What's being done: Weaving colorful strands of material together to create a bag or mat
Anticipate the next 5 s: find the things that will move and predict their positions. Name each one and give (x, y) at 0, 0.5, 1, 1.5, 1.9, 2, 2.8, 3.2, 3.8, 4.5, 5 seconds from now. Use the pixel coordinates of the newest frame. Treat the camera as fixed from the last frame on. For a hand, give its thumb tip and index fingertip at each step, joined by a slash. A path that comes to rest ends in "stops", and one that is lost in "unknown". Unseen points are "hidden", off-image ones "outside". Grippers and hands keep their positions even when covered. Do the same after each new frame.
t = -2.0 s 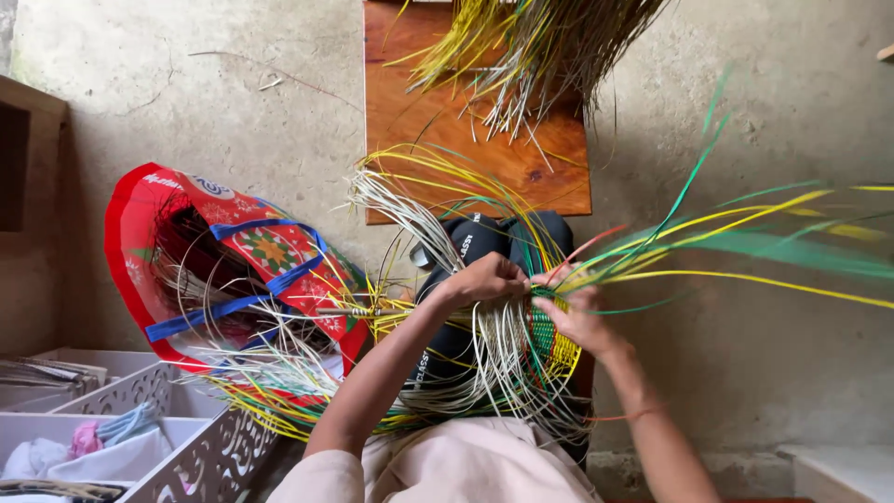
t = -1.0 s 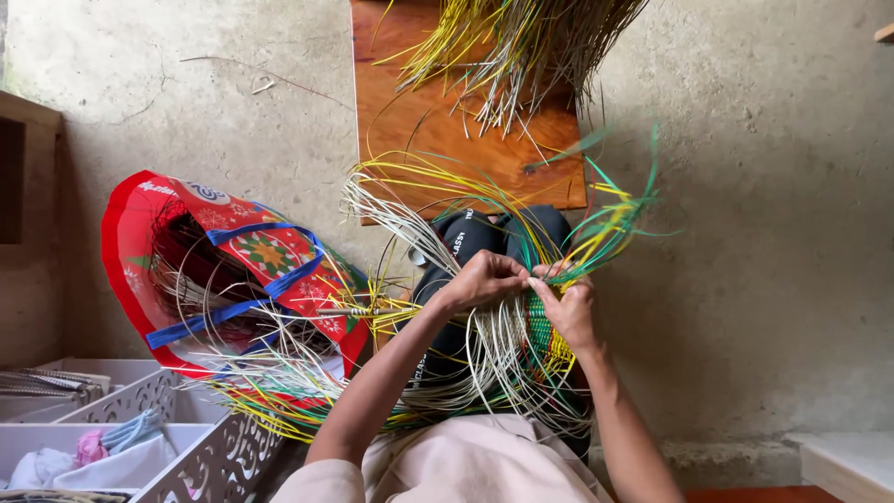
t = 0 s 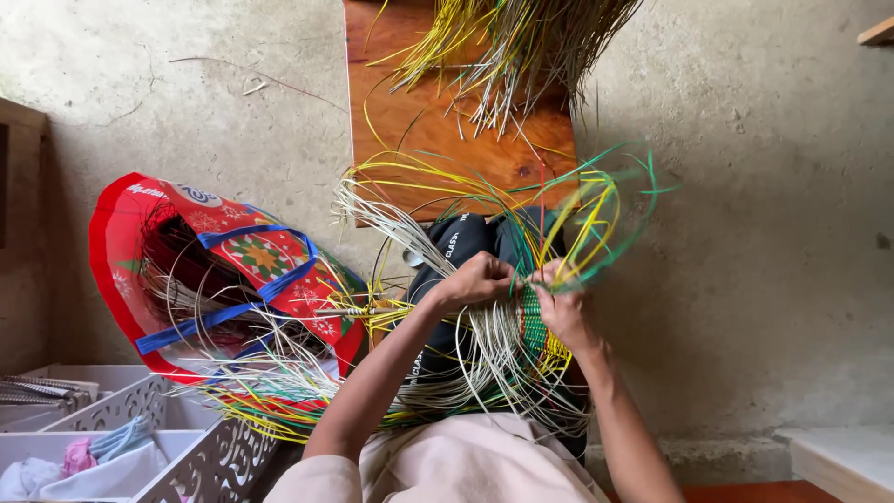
left hand: (515, 291)/(513, 295) (515, 271)/(507, 285) (527, 283)/(516, 286) (526, 298)/(519, 295) (529, 278)/(515, 284) (530, 283)/(513, 288) (525, 270)/(516, 282) (533, 279)/(524, 282) (528, 281)/(508, 284) (536, 280)/(514, 280) (525, 269)/(505, 278)
right hand: (532, 282)/(532, 282) (523, 282)/(526, 280) (528, 269)/(533, 267) (539, 266)/(539, 264) (532, 288)/(533, 289) (537, 287)/(539, 286) (525, 282)/(530, 280) (533, 262)/(539, 264) (534, 264)/(540, 265) (536, 260)/(534, 256) (532, 274)/(534, 275)

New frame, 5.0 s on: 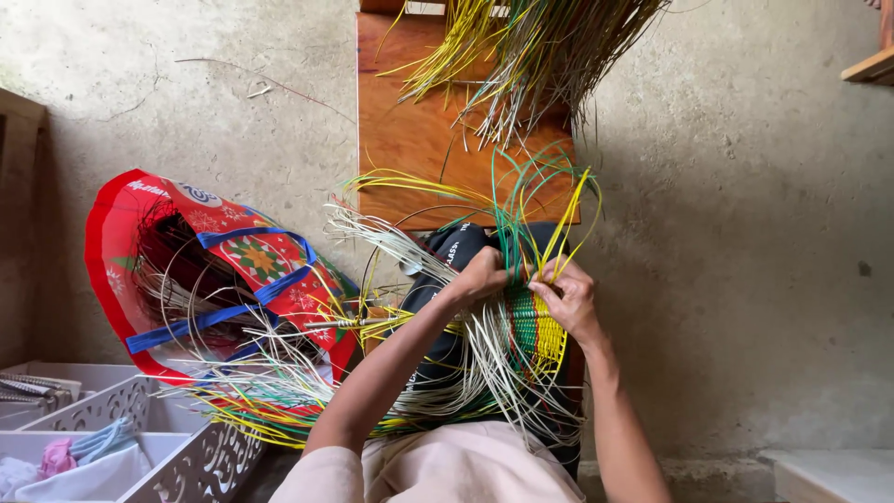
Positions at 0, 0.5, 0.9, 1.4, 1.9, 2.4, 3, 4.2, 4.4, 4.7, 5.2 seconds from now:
left hand: (523, 276)/(503, 284) (530, 277)/(513, 281) (530, 277)/(517, 284) (535, 286)/(523, 283) (537, 273)/(519, 277) (541, 277)/(530, 276) (545, 282)/(528, 280) (542, 281)/(530, 278) (543, 275)/(532, 274) (547, 273)/(535, 266) (528, 271)/(530, 244)
right hand: (531, 281)/(533, 282) (540, 270)/(542, 270) (536, 256)/(532, 254) (537, 273)/(543, 271) (538, 287)/(537, 285) (552, 268)/(555, 258) (564, 272)/(558, 276) (563, 264)/(556, 257) (571, 267)/(566, 253) (569, 261)/(566, 257) (537, 284)/(566, 249)

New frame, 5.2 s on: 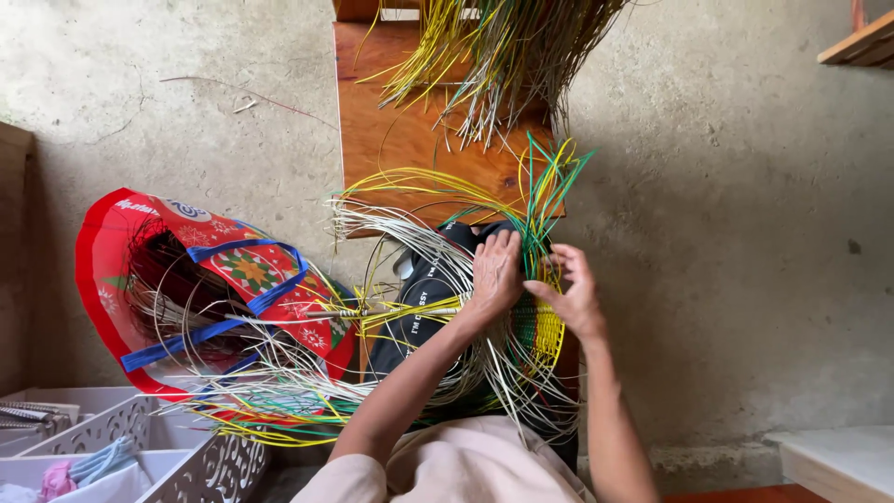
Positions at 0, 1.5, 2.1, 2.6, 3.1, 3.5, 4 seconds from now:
left hand: (517, 272)/(517, 246) (552, 275)/(514, 225) (544, 258)/(494, 225) (564, 329)/(575, 279) (574, 394)/(584, 342) (459, 306)/(443, 298) (464, 319)/(448, 308)
right hand: (525, 284)/(553, 249) (560, 273)/(560, 271) (876, 328)/(846, 295) (703, 349)/(684, 380) (550, 283)/(546, 280) (494, 265)/(496, 264) (473, 268)/(479, 269)

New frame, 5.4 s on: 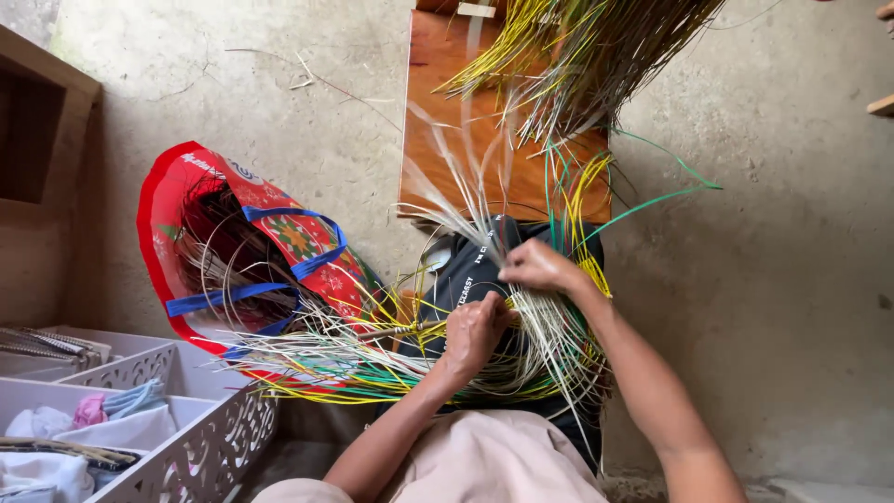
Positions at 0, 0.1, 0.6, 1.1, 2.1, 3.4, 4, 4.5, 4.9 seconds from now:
left hand: (515, 314)/(497, 311) (514, 313)/(496, 312) (521, 316)/(503, 311) (524, 317)/(512, 312) (503, 308)/(492, 309) (494, 305)/(492, 308) (496, 310)/(491, 313) (501, 320)/(495, 324) (504, 319)/(498, 322)
right hand: (503, 279)/(515, 280) (520, 224)/(529, 232) (581, 247)/(584, 231) (602, 248)/(596, 251) (603, 271)/(602, 257) (608, 266)/(606, 263) (588, 255)/(588, 255) (586, 248)/(589, 251) (603, 260)/(602, 258)

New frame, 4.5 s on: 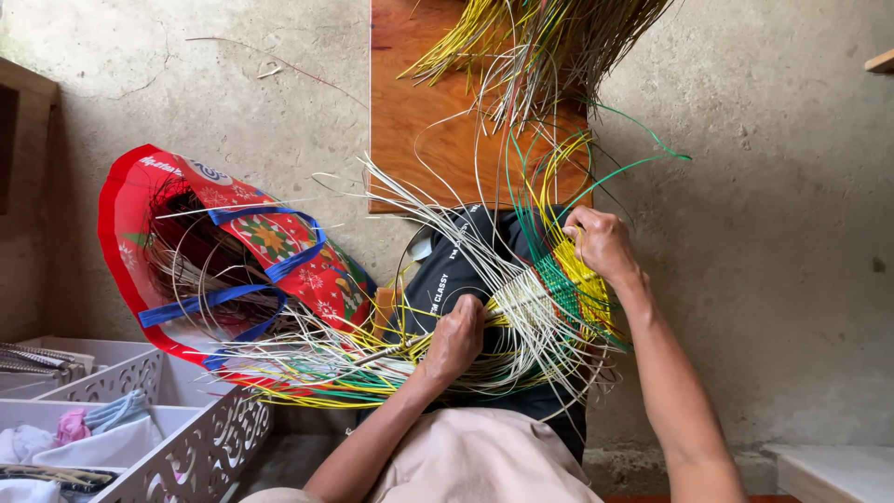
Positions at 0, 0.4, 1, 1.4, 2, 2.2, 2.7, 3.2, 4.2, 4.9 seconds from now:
partly woven mat of yellow, green and white strands: (542, 286) (546, 290) (566, 290) (565, 288) (567, 286) (561, 285) (556, 282) (538, 282) (540, 285) (525, 272)
left hand: (484, 310)/(478, 314) (484, 310)/(478, 314) (591, 241)/(598, 237) (577, 222)/(578, 227) (583, 237)/(578, 230) (585, 231)/(571, 224) (573, 234)/(567, 227) (559, 219)/(554, 215) (558, 218)/(552, 217) (534, 206)/(530, 204)
right hand: (567, 230)/(569, 232) (586, 241)/(584, 238) (609, 234)/(606, 230) (602, 234)/(602, 229) (839, 104)/(834, 103) (594, 231)/(582, 218) (685, 200)/(680, 186) (579, 237)/(572, 221) (565, 215)/(555, 212) (568, 225)/(556, 211)

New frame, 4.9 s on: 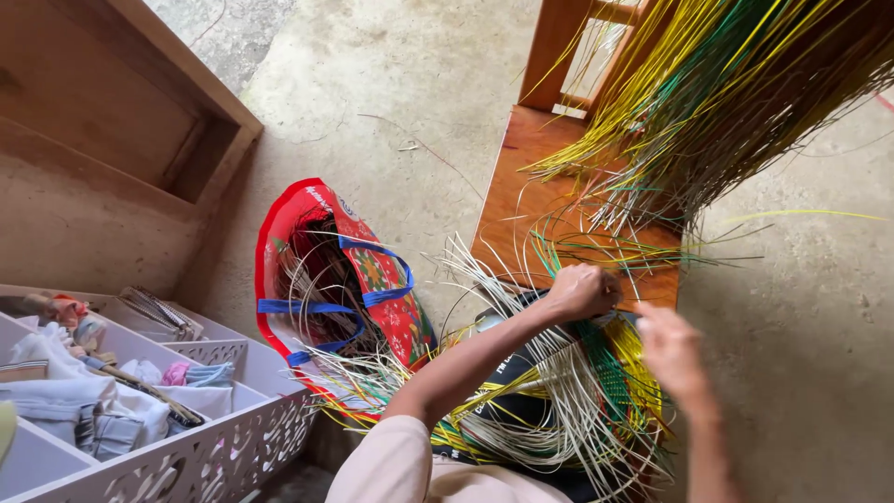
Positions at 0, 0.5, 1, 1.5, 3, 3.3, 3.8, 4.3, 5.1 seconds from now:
partly woven mat of yellow, green and white strands: (590, 359) (588, 363) (586, 360) (588, 357) (595, 363) (587, 366) (597, 365) (611, 376) (606, 365)
left hand: (614, 300)/(610, 297) (597, 309)/(588, 306) (608, 315)/(602, 311) (612, 294)/(611, 292) (623, 305)/(624, 304) (614, 295)/(614, 297) (613, 311)/(600, 309) (600, 395)/(588, 395) (551, 367)/(546, 358)
right hand: (644, 323)/(635, 308) (628, 325)/(609, 307) (621, 323)/(615, 315) (728, 268)/(718, 269) (679, 310)/(671, 301) (621, 322)/(618, 319) (625, 316)/(615, 306) (636, 327)/(631, 319) (646, 333)/(640, 326)

